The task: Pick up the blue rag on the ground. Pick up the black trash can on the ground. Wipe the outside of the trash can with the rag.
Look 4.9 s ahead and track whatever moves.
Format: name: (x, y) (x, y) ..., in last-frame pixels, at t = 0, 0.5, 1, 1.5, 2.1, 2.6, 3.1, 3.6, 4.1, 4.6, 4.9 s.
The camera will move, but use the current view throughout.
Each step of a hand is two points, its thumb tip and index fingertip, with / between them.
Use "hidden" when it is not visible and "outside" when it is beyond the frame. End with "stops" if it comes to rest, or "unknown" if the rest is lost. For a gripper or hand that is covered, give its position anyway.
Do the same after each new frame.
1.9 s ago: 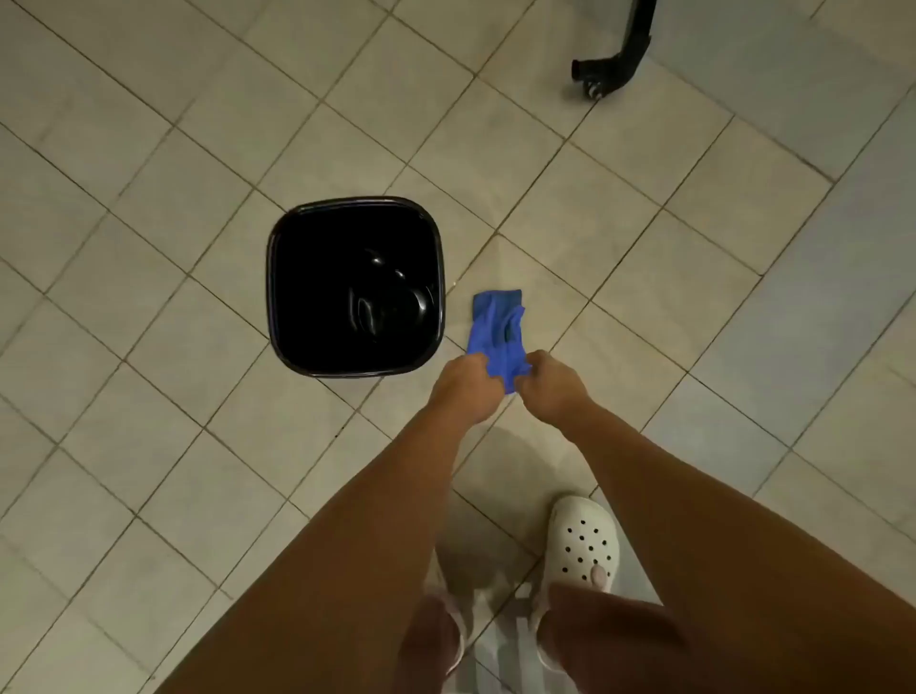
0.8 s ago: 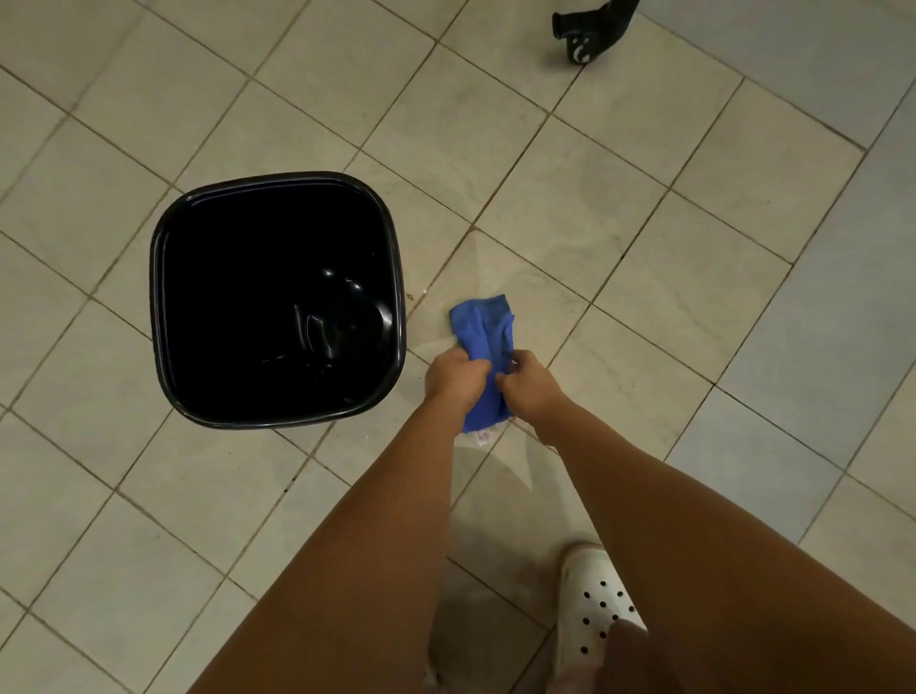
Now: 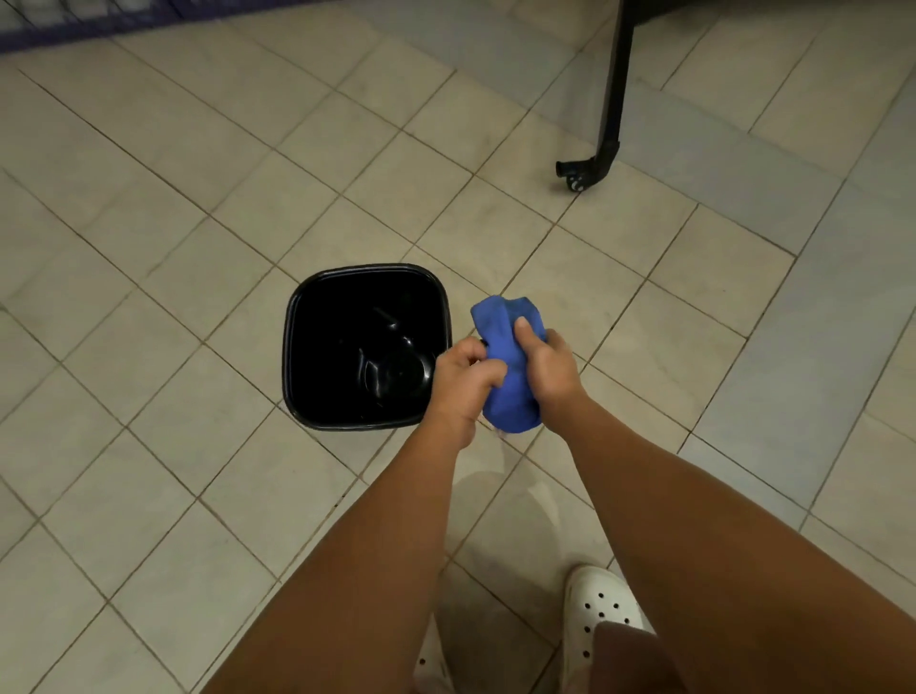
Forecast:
blue rag: (510, 361) (508, 333) (505, 315) (515, 323) (528, 357) (525, 374) (521, 397) (510, 405) (466, 401) (457, 387) (456, 389)
black trash can: (366, 346) (366, 346) (366, 346) (366, 346) (364, 349) (345, 361) (398, 382) (388, 382) (392, 375) (386, 371) (387, 368)
left hand: (502, 382)/(494, 370) (463, 274)/(504, 301) (477, 246)/(479, 253) (462, 297)/(446, 299) (460, 308)/(434, 319) (379, 307)/(368, 317) (339, 329)/(356, 339) (348, 322)/(361, 331) (353, 331)/(348, 342) (349, 320)/(353, 334) (347, 318)/(350, 330)
right hand: (516, 320)/(510, 339) (498, 302)/(513, 296) (496, 288)/(501, 298) (513, 292)/(518, 272) (540, 311)/(533, 307) (541, 326)/(537, 328) (522, 355)/(528, 350) (512, 384)/(515, 374) (457, 425)/(471, 388) (453, 404)/(468, 371) (447, 405)/(462, 371)

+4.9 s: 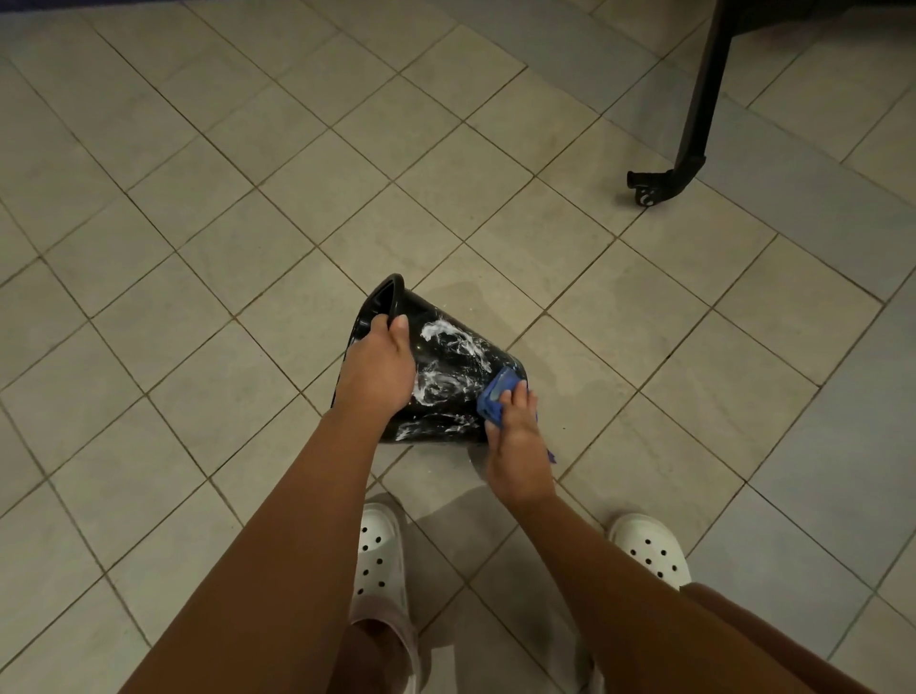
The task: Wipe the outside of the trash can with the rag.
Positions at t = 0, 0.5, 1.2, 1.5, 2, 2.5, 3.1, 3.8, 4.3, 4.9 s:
left hand: (398, 311)/(396, 324) (391, 312)/(391, 325) (383, 307)/(382, 319) (386, 304)/(387, 320) (386, 305)/(386, 319) (382, 307)/(388, 322) (373, 303)/(383, 327) (382, 303)/(390, 327) (382, 302)/(381, 322) (388, 312)/(381, 307)
right hand: (490, 420)/(509, 384) (499, 419)/(513, 371) (488, 435)/(506, 393) (499, 428)/(521, 384) (494, 430)/(518, 390) (495, 422)/(517, 386) (481, 433)/(496, 389) (484, 425)/(502, 379) (488, 433)/(506, 383) (480, 416)/(494, 371)

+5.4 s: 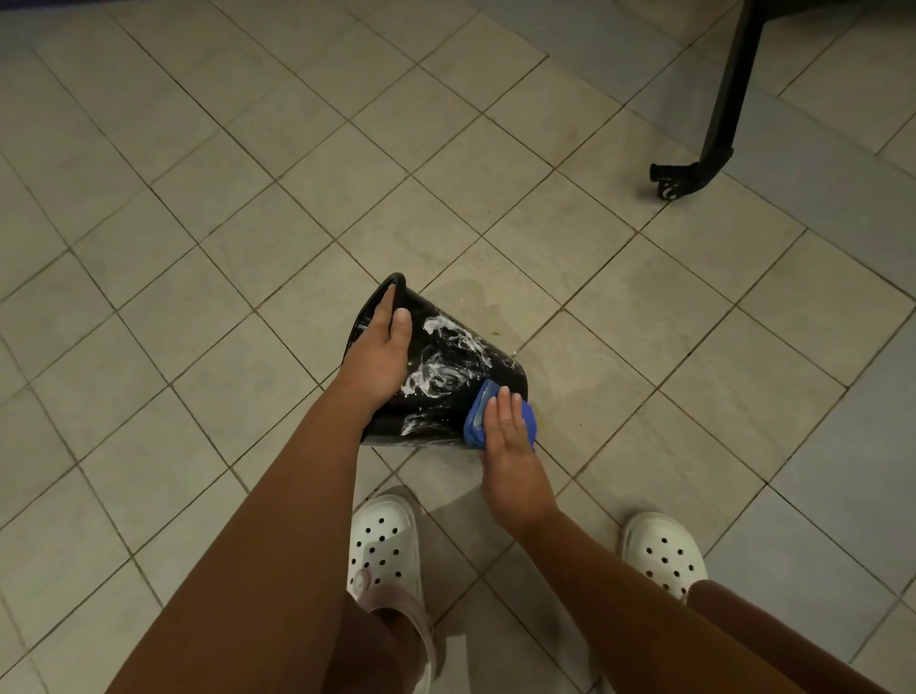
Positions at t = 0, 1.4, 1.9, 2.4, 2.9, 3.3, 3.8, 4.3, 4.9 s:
blue rag: (497, 418) (494, 413) (490, 408) (485, 403) (487, 401) (485, 404) (492, 398) (500, 391) (504, 401)
left hand: (403, 302)/(394, 275) (406, 296)/(415, 296) (405, 296)/(414, 296) (398, 298)/(410, 297) (401, 296)/(417, 296) (406, 296)/(421, 292) (397, 304)/(411, 314) (407, 306)/(427, 318) (411, 302)/(433, 307)
right hand: (486, 459)/(495, 398) (454, 431)/(459, 377) (451, 421)/(457, 370) (442, 413)/(448, 357) (441, 411)/(449, 357) (436, 419)/(443, 365) (440, 405)/(444, 354) (450, 388)/(456, 338) (454, 407)/(466, 354)

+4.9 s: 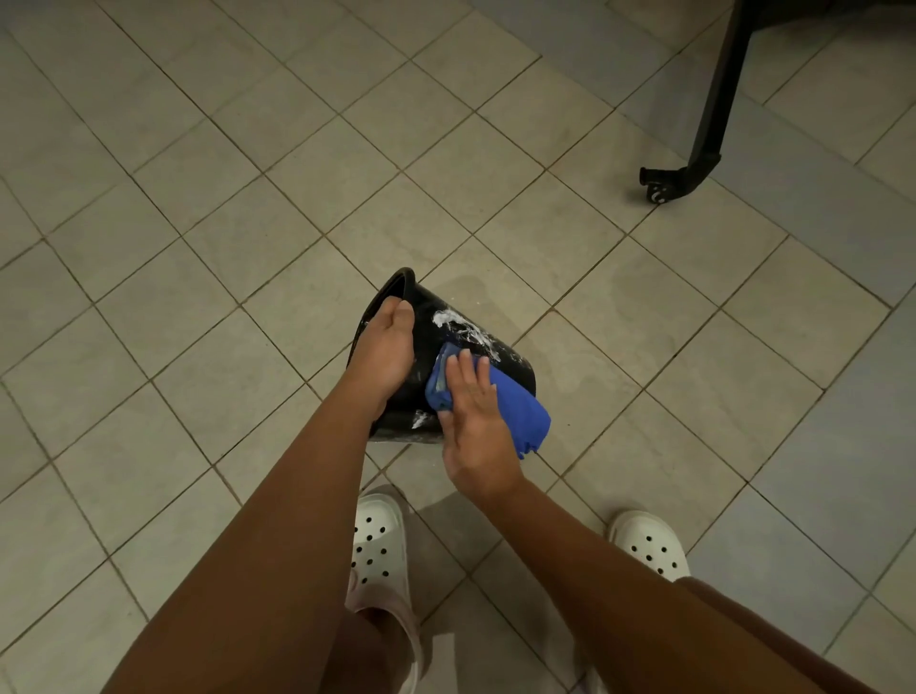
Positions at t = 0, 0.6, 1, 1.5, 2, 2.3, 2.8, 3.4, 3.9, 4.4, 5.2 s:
blue rag: (495, 401) (475, 407) (489, 415) (480, 410) (485, 400) (493, 408) (500, 399) (498, 407) (498, 408) (490, 394) (492, 394)
black trash can: (437, 366) (440, 370) (443, 370) (441, 372) (440, 372) (443, 371) (442, 374) (444, 383) stops
left hand: (403, 300)/(425, 305) (401, 305)/(424, 310) (400, 305)/(425, 310) (396, 305)/(420, 310) (395, 303)/(415, 310) (401, 304)/(423, 312) (409, 315)/(428, 329) (410, 301)/(433, 331) (411, 303)/(438, 329) (409, 307)/(440, 337) (415, 306)/(447, 335)
right hand: (445, 407)/(458, 353) (420, 421)/(425, 366) (440, 429)/(448, 375) (427, 426)/(428, 370) (433, 406)/(436, 353) (439, 412)/(450, 358) (449, 399)/(458, 349) (438, 423)/(443, 378) (444, 407)/(448, 368) (426, 395)/(427, 351) (444, 396)/(434, 349)

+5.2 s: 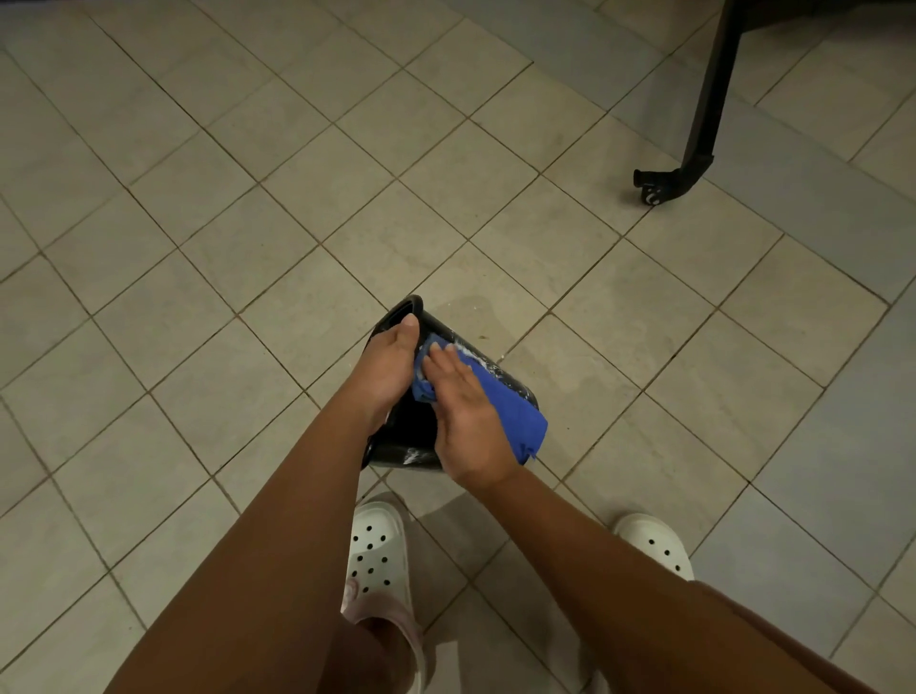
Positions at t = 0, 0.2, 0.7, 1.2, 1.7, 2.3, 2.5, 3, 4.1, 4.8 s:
blue rag: (490, 399) (503, 400) (503, 400) (497, 408) (487, 409) (503, 397) (496, 421) (491, 416) (477, 408) (468, 414)
left hand: (410, 313)/(442, 341) (413, 315)/(443, 343) (416, 315)/(446, 344) (402, 309)/(431, 331) (401, 312)/(431, 339) (408, 314)/(433, 342) (409, 315)/(431, 337) (403, 314)/(425, 334) (406, 284)/(420, 329) (393, 301)/(411, 326)
right hand: (441, 402)/(430, 355) (462, 401)/(456, 345) (462, 403)/(452, 349) (452, 408)/(443, 376) (435, 408)/(430, 356) (460, 392)/(463, 334) (457, 420)/(475, 358) (447, 419)/(457, 358) (463, 428)/(481, 379) (456, 471)/(462, 388)

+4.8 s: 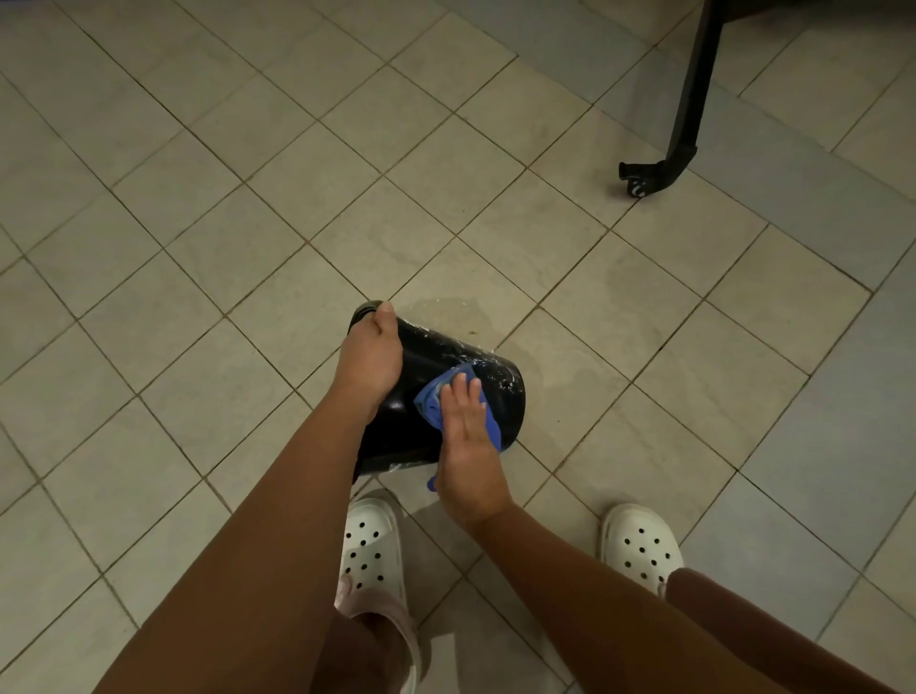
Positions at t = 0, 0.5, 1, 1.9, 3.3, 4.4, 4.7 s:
blue rag: (457, 409) (460, 401) (482, 399) (477, 395) (486, 397) (484, 394) (504, 422)
right hand: (447, 466)/(450, 383) (447, 465)/(459, 376) (452, 444)/(495, 364) (473, 410)/(486, 357) (471, 421)/(485, 360) (478, 412)/(492, 368) (510, 405)/(512, 381)

